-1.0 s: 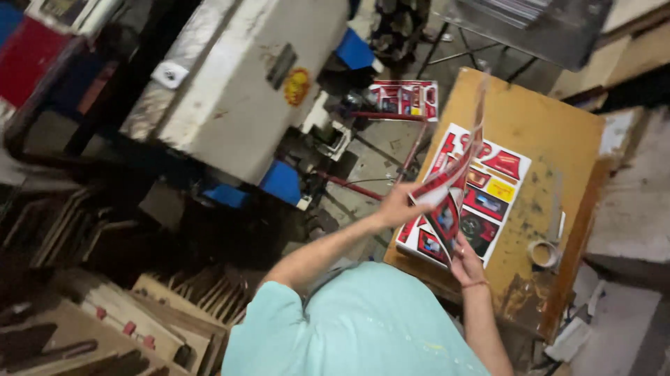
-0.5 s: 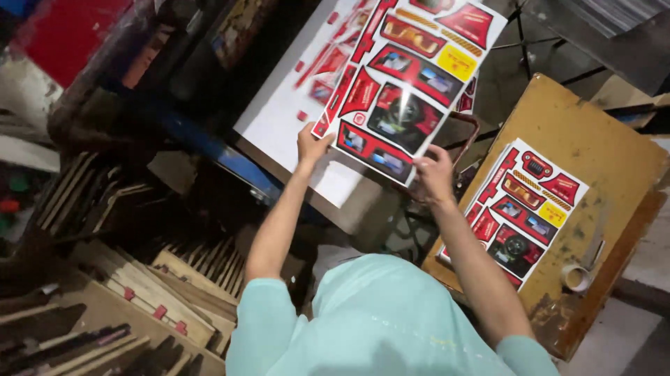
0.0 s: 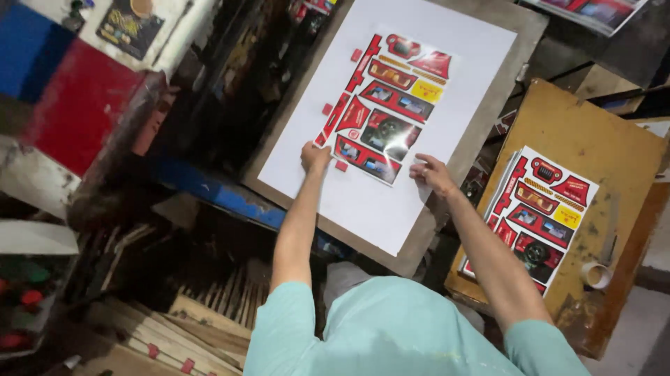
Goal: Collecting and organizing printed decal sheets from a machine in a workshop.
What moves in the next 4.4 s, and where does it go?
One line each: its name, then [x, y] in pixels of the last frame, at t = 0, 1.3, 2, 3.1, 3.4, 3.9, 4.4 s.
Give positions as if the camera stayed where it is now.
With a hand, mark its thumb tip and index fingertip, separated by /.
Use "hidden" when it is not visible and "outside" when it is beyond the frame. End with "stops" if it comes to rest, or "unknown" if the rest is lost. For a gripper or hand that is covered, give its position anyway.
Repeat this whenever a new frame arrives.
red and white printed decal sheet: [387, 107] hidden [355, 63] hidden hidden hidden hidden
red and white printed decal sheet: [535, 221] [516, 220] [417, 94] hidden hidden hidden [362, 82]
red and white printed decal sheet: hidden [543, 210] [543, 210] [551, 234] [544, 219] [537, 208] [454, 96]
left hand: [328, 149]/[321, 148] [533, 261]/[526, 247] [357, 153]/[350, 148] [434, 204]/[431, 193] [490, 271]/[491, 258] [544, 257]/[543, 241] [382, 161]/[377, 154]
right hand: [419, 167]/[419, 156] [536, 277]/[543, 270] [440, 174]/[449, 157] [486, 261]/[499, 263] [497, 256]/[499, 256] [544, 276]/[542, 264] [470, 194]/[473, 175]

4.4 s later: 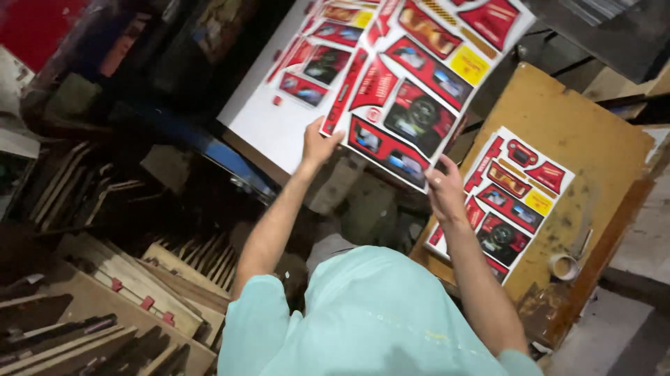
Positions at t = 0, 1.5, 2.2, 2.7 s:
red and white printed decal sheet: [424, 78] hidden hidden [458, 12]
red and white printed decal sheet: [505, 205] [497, 208] [483, 162] [375, 83]
left hand: [343, 133]/[340, 126] [445, 256]/[448, 245] [450, 196]/[452, 178] [316, 119]/[311, 117]
right hand: [427, 172]/[432, 155] [454, 237]/[456, 238] [478, 230]/[478, 213] [386, 139]/[393, 131]

